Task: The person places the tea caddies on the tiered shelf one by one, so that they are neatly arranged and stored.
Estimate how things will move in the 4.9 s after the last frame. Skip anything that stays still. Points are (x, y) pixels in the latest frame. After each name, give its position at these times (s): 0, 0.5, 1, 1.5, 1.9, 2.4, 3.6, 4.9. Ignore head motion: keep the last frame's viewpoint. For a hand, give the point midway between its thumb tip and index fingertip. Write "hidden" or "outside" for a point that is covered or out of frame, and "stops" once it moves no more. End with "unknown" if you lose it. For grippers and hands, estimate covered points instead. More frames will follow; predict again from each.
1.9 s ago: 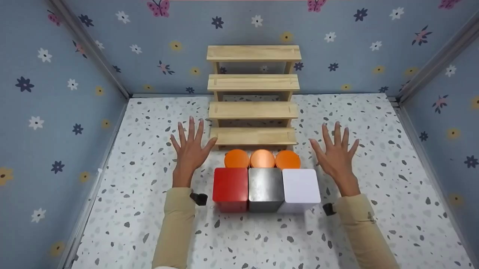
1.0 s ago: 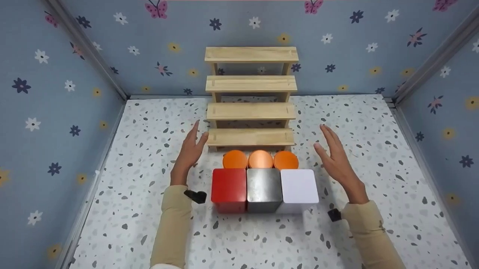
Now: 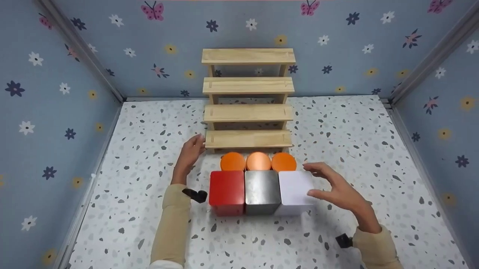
white square tea caddy: (296, 193) (296, 193) (296, 193) (297, 194) (301, 196) (314, 195) (319, 148) (285, 123)
right hand: (300, 176) (300, 183) (299, 185) (300, 185) (305, 186) (322, 185) (331, 136) (290, 106)

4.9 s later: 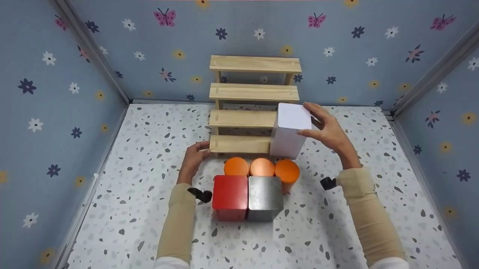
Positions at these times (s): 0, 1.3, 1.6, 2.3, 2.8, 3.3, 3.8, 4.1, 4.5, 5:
right hand: (296, 114) (288, 117) (289, 117) (290, 115) (291, 117) (301, 120) (305, 127) (303, 134) (296, 144) (286, 155)

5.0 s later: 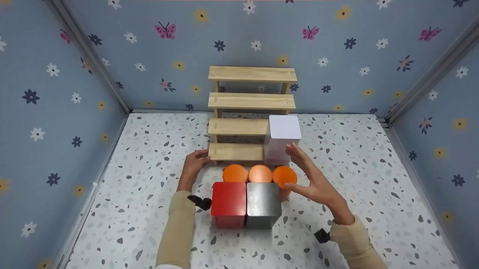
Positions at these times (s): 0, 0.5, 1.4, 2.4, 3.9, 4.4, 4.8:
black square tea caddy: (263, 205) (263, 205) (263, 205) (264, 207) (272, 196) (271, 188) (271, 176)
right hand: (284, 161) (275, 175) (266, 191) (265, 197) (275, 187) (274, 176) (273, 164)

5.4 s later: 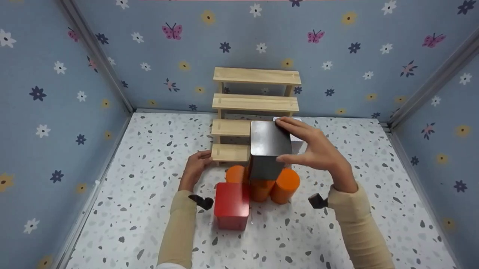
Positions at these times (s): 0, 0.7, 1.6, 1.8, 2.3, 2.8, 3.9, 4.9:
black square tea caddy: (269, 149) (256, 137) (251, 137) (250, 137) (248, 139) (246, 139) (253, 138) (253, 139)
right hand: (272, 138) (259, 123) unknown

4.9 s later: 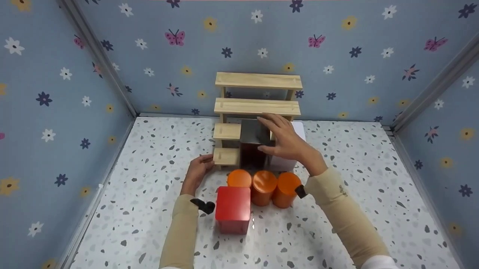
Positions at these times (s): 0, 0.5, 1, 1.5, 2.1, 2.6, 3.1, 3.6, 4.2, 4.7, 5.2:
red square tea caddy: (233, 210) (233, 210) (233, 210) (233, 210) (233, 210) (233, 210) (233, 210) (232, 210) (236, 211) (239, 205) (237, 194)
right hand: (252, 130) (249, 140) (246, 155) (241, 173) (235, 192) (234, 201) (233, 200) (233, 203) (236, 201) (239, 194) (237, 182)

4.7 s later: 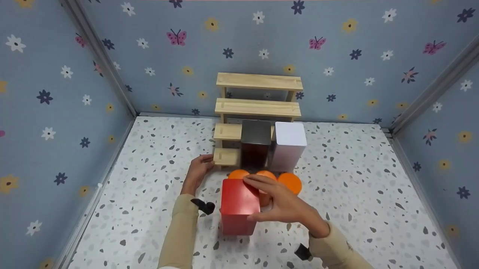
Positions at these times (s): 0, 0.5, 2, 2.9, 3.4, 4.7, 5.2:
red square tea caddy: (239, 205) (238, 194) (225, 142) (222, 137) (223, 138) (225, 143) (225, 143)
right hand: (240, 194) (239, 182) (229, 124) (222, 121) (221, 124) (224, 129) (224, 129)

